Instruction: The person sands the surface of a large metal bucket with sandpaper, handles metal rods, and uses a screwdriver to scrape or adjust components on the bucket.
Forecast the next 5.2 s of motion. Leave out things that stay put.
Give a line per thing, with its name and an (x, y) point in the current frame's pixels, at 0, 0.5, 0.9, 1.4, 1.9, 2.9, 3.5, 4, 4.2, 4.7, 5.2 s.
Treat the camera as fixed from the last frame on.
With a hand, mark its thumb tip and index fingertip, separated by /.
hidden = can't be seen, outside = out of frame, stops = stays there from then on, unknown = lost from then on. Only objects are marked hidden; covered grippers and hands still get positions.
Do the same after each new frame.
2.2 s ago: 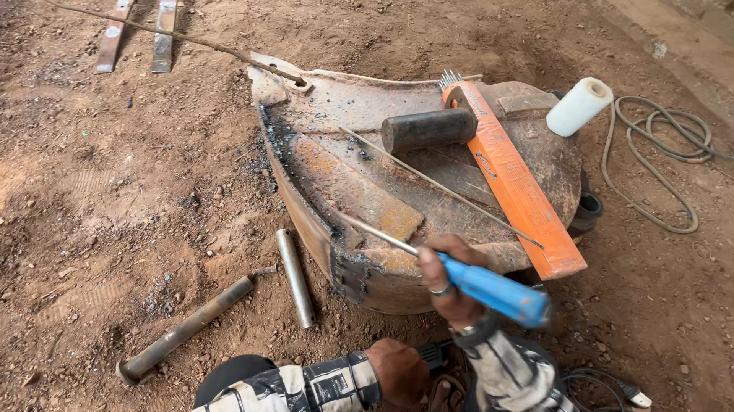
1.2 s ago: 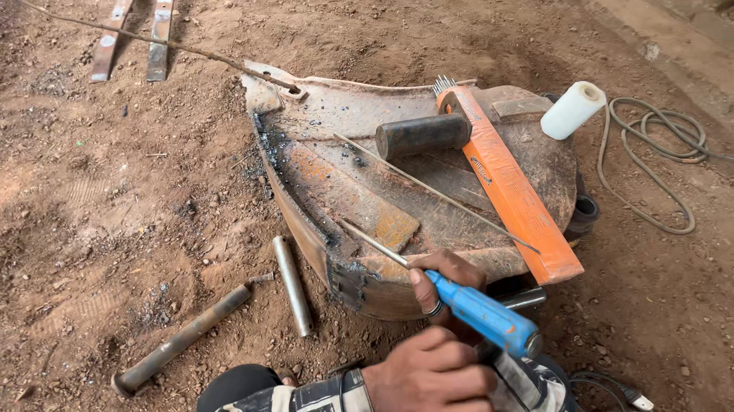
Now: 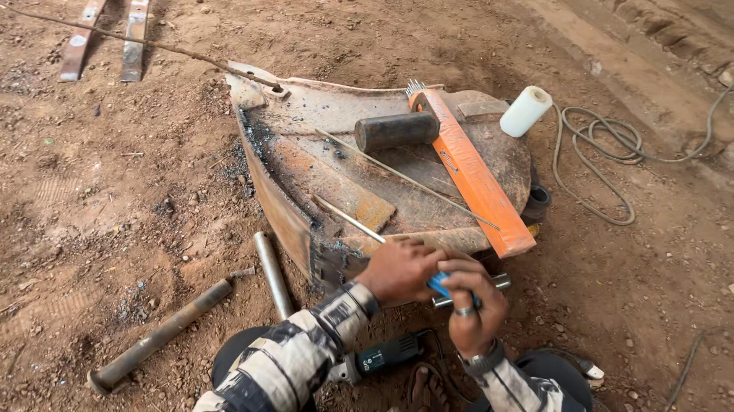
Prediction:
blue-handled screwdriver: (411, 262) (422, 267) (379, 266) (391, 284) (391, 273) (403, 248) (381, 227) (397, 223) (403, 226) (430, 264) (414, 247)
left hand: (456, 295)/(451, 260) (462, 290)/(450, 268) (413, 301)/(411, 280) (425, 318)/(411, 300) (425, 298)/(418, 286) (441, 270)/(431, 256) (417, 255)/(418, 237) (422, 230)/(412, 221) (416, 233)/(408, 223) (434, 273)/(450, 241) (416, 258)/(411, 237)
right hand: (453, 277)/(447, 278) (480, 283)/(471, 293) (422, 308)/(415, 313) (434, 338)/(443, 341) (455, 312)/(457, 335) (488, 302)/(480, 304) (447, 252)/(448, 262) (458, 234)/(458, 230) (434, 243)/(446, 207) (433, 284)/(442, 271) (423, 267)/(426, 257)

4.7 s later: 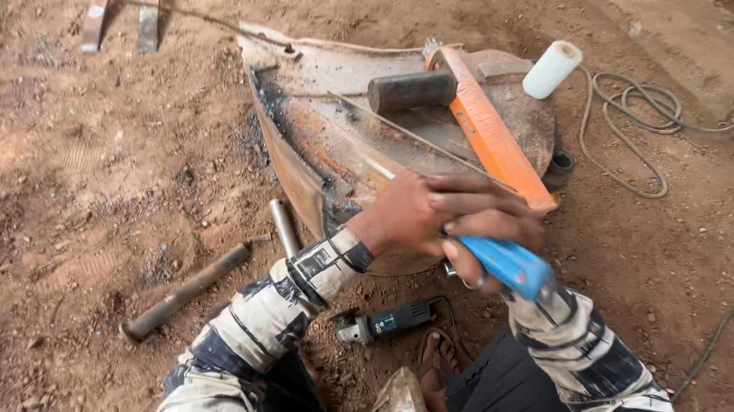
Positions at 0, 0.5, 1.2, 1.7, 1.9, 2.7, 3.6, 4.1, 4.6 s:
blue-handled screwdriver: (447, 223) (432, 207) (419, 194) (409, 184) (416, 181) (426, 187) (400, 193) (409, 195) (384, 194)
left hand: (452, 236)/(471, 203) (434, 221)/(430, 199) (424, 210)/(440, 181) (427, 196)/(446, 170) (423, 195)/(438, 166) (436, 201)/(448, 169) (428, 220)/(436, 181) (431, 218)/(422, 199) (408, 216)/(399, 202)
right hand: (449, 240)/(459, 226) (439, 224)/(443, 213) (428, 206)/(433, 199) (423, 200)/(428, 190) (423, 191)/(427, 182) (426, 195)/(428, 185) (411, 217)/(414, 206) (422, 223)/(426, 206) (395, 226)/(399, 199)

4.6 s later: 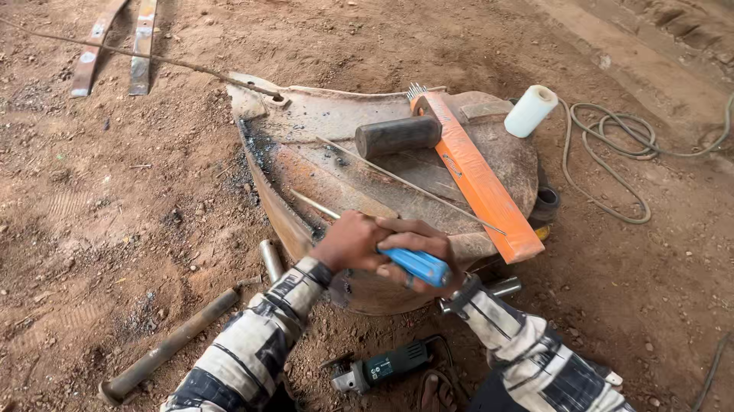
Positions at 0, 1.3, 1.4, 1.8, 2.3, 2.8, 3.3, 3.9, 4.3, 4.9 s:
blue-handled screwdriver: (369, 238) (369, 246) (375, 251) (374, 254) (380, 255) (371, 247) (371, 248) (374, 250) (394, 272) (382, 252)
left hand: (394, 257)/(384, 243) (397, 276)/(381, 249) (397, 275)/(386, 250) (399, 282)/(394, 252) (396, 266)/(393, 252) (383, 268)/(390, 249) (386, 267)/(384, 249) (391, 271)/(387, 247) (399, 285)/(398, 270) (400, 273)/(393, 258)
right hand: (381, 272)/(383, 245) (373, 275)/(376, 250) (379, 276)/(382, 255) (380, 276)/(381, 257) (387, 271)/(391, 256) (372, 268)/(380, 246) (372, 270)/(382, 246) (373, 272)/(380, 250) (394, 283)/(397, 267) (386, 270)/(389, 251)

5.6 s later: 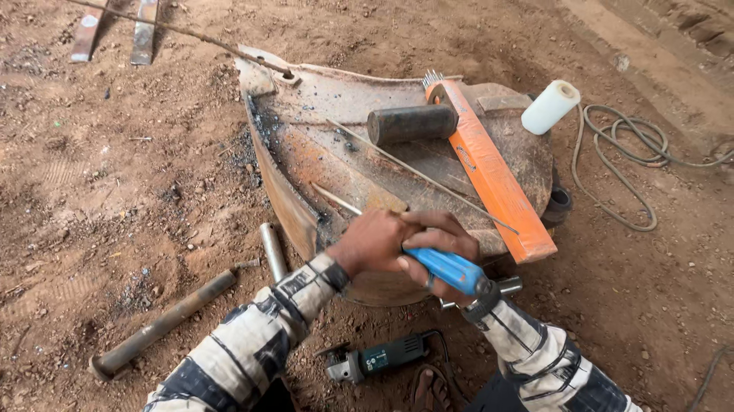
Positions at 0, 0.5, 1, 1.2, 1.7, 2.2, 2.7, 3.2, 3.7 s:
blue-handled screwdriver: (398, 241) (410, 233) (429, 234) (443, 200) (454, 197) (460, 202) (445, 202) (466, 199) (464, 198)
left hand: (420, 263)/(413, 244) (421, 248)/(421, 232) (441, 245)/(441, 219) (359, 170)/(352, 137) (255, 193)/(242, 194) (250, 198)/(239, 200) (252, 197)/(241, 200) (252, 197)/(245, 200) (262, 197)/(256, 203)
right hand: (402, 261)/(409, 243) (414, 255)/(418, 234) (438, 242)/(443, 232) (468, 201)/(466, 194) (482, 189)/(480, 186) (482, 195)/(481, 190) (460, 202)/(458, 194) (491, 188)/(487, 187) (489, 184)/(486, 185)

